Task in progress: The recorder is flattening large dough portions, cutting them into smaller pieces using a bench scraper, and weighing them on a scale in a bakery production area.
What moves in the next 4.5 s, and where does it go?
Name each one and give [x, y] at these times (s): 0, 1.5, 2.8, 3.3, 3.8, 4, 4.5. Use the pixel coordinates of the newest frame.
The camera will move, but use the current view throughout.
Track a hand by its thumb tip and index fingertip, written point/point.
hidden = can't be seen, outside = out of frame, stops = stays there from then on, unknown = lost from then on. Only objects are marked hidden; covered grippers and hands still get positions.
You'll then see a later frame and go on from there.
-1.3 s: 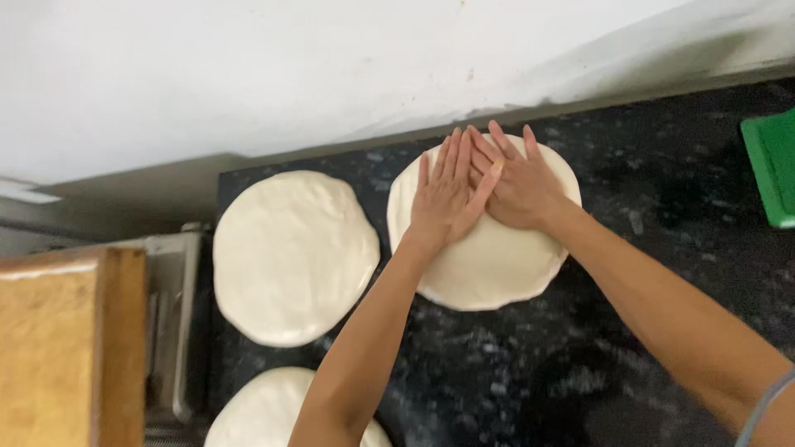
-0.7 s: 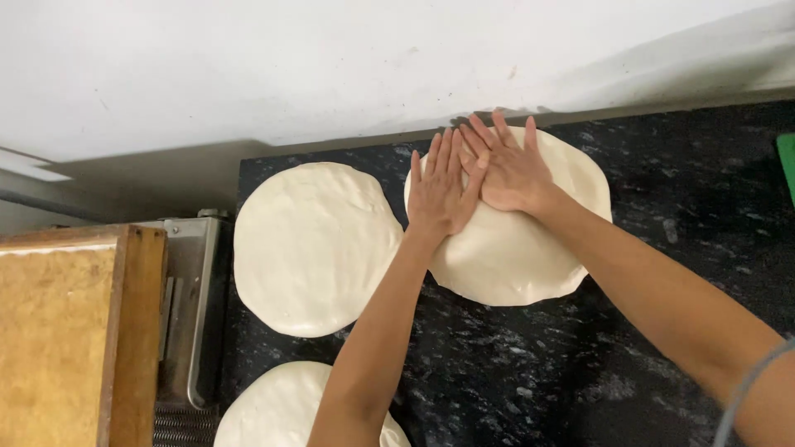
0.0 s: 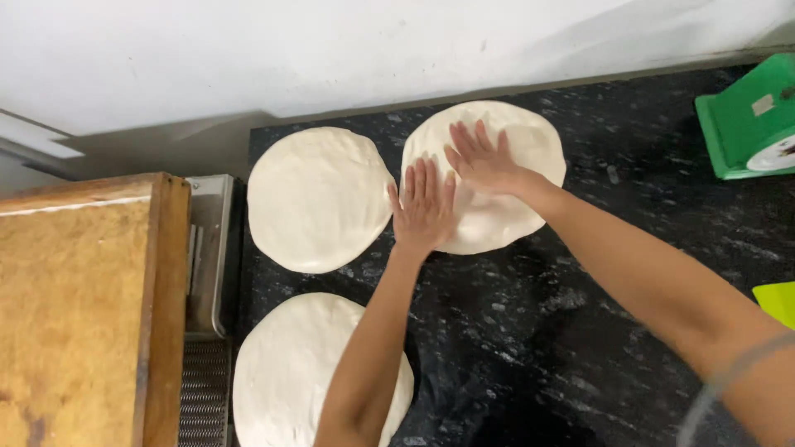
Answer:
flattened dough disc: [484, 178] [491, 193] [479, 190] [478, 175] [474, 182] [486, 186] [525, 199]
left hand: [452, 198]/[444, 165] [488, 210]/[461, 175] [443, 149]/[427, 128] [446, 164]/[436, 130] [437, 186]/[428, 154] [445, 206]/[429, 174] [507, 237]/[501, 203]
right hand: [448, 172]/[451, 134] [501, 195]/[504, 157] [444, 142]/[440, 111] [444, 141]/[446, 112] [443, 180]/[445, 146] [451, 207]/[446, 173] [717, 284]/[742, 259]

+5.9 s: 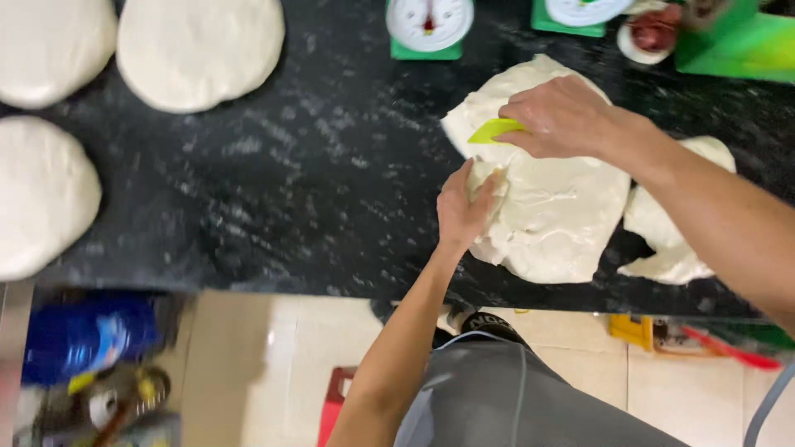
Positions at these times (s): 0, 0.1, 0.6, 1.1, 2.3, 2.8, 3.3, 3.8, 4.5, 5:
lime green bench scraper: [497, 130] [491, 129] [484, 133] [549, 118] [565, 170] [604, 179] [517, 199] [544, 256] [489, 202] [463, 244]
large round dough portion: hidden hidden hidden hidden [523, 240] [510, 245] [471, 256] [447, 247] [391, 233] [393, 232]
large irregular dough mass: [544, 174] [545, 168] [559, 170] [534, 168] [515, 119] stops
left hand: [495, 178]/[472, 157] [494, 175]/[468, 159] [499, 166]/[476, 156] [514, 171]/[497, 148] [552, 209]/[541, 179] [521, 207]/[521, 161] [493, 226]/[493, 198] [498, 229]/[506, 208] [407, 194]/[406, 161] [419, 200]/[423, 186]
right hand: [502, 141]/[517, 127] [498, 138]/[507, 126] [491, 144]/[491, 136] [551, 122]/[560, 107] [564, 173]/[571, 168] [599, 160]/[603, 157] [513, 215]/[515, 216] [550, 235]/[570, 241] [498, 201]/[512, 199] [451, 236]/[458, 237]

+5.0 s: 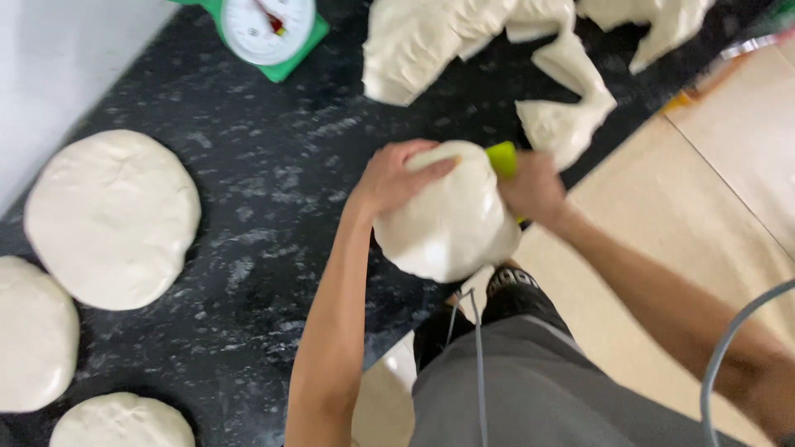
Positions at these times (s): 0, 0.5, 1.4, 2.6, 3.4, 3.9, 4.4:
lime green bench scraper: [504, 168] [455, 152] [410, 183] [466, 145] stops
large round dough portion: [445, 211] [344, 233] [309, 233] [304, 256] outside outside outside
left hand: [454, 166]/[436, 151] [312, 193]/[297, 175] [279, 211]/[296, 195] [294, 247]/[299, 215] outside outside [270, 140]/[237, 146]
right hand: [492, 170]/[496, 166] [438, 138]/[461, 138] [400, 176]/[403, 169] [371, 206]/[363, 169] outside outside [463, 110]/[475, 65]

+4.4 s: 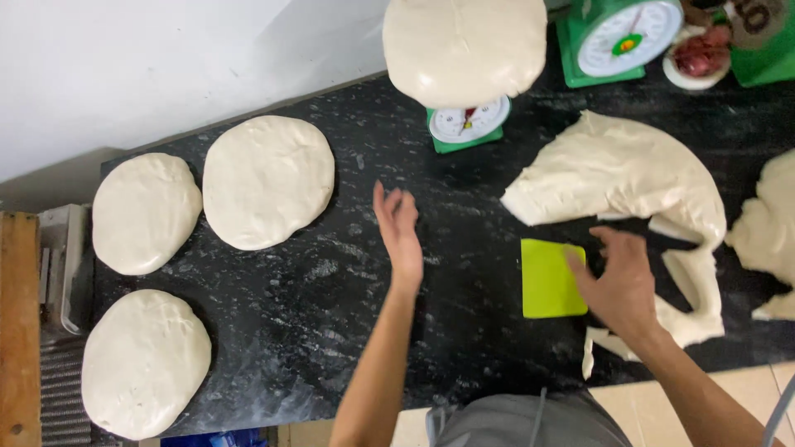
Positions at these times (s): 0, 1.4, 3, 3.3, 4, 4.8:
lime green bench scraper: [553, 278] [526, 278] [550, 275] [666, 280] [617, 284] [635, 269]
small dough piece: hidden hidden hidden hidden [572, 285] [499, 255]
left hand: [405, 199]/[377, 185] [501, 360]/[497, 330] unknown
right hand: [568, 258]/[598, 230] [523, 273]/[530, 273] [549, 269]/[560, 272] [656, 278]/[664, 271] [617, 287]/[638, 296] [642, 264]/[659, 272]

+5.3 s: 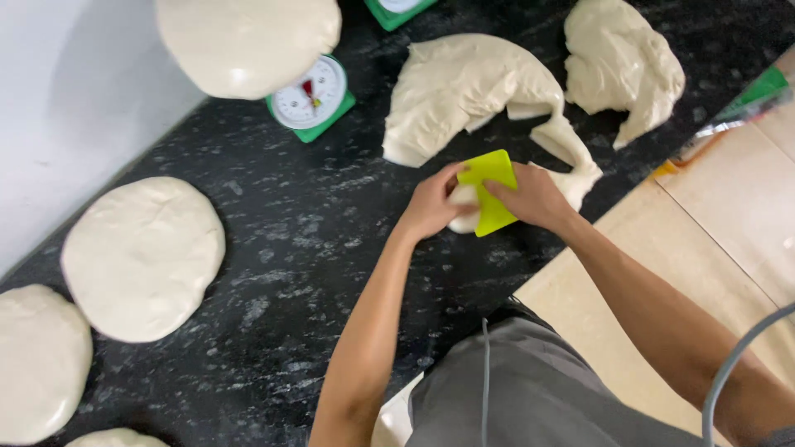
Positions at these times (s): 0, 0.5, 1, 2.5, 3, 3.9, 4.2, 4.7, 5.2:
lime green bench scraper: [491, 191] [492, 46] [477, 46] [477, 46] hidden hidden hidden hidden hidden
large round dough portion: [248, 40] [248, 40] outside [339, 302] [345, 283] outside outside outside outside
small dough piece: [465, 209] [383, 273] [383, 273] hidden hidden hidden hidden hidden hidden
left hand: [473, 208]/[464, 164] [304, 197]/[280, 184] outside [319, 244]/[309, 250] [311, 304]/[299, 299] [172, 393]/[196, 378] [137, 399]/[131, 370] [183, 372]/[150, 349] [189, 353]/[157, 333]
right hand: [497, 173]/[505, 164] [434, 32]/[447, 0] outside [333, 243]/[329, 212] [390, 212]/[380, 187] [258, 332]/[257, 309] [209, 342]/[204, 323] [186, 370]/[167, 332] [175, 364]/[156, 330]

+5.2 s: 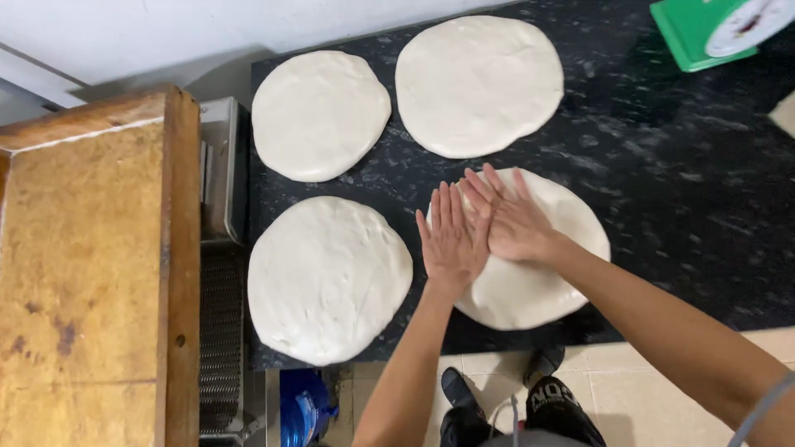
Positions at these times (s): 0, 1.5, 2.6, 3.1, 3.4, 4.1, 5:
large round dough portion: [517, 248] [503, 244] [516, 231] [503, 237] [516, 250] [509, 245] [465, 244]
left hand: [485, 219]/[454, 186] [523, 259]/[493, 222] [607, 275]/[605, 235] [501, 213]/[490, 176] [485, 203]/[468, 168] [471, 249]/[448, 214] [495, 278]/[487, 238]
right hand: [465, 220]/[460, 183] [503, 243]/[506, 199] [510, 180]/[504, 150] [508, 198]/[512, 161] [486, 203]/[486, 167] [459, 202]/[464, 169] [536, 268]/[533, 227]

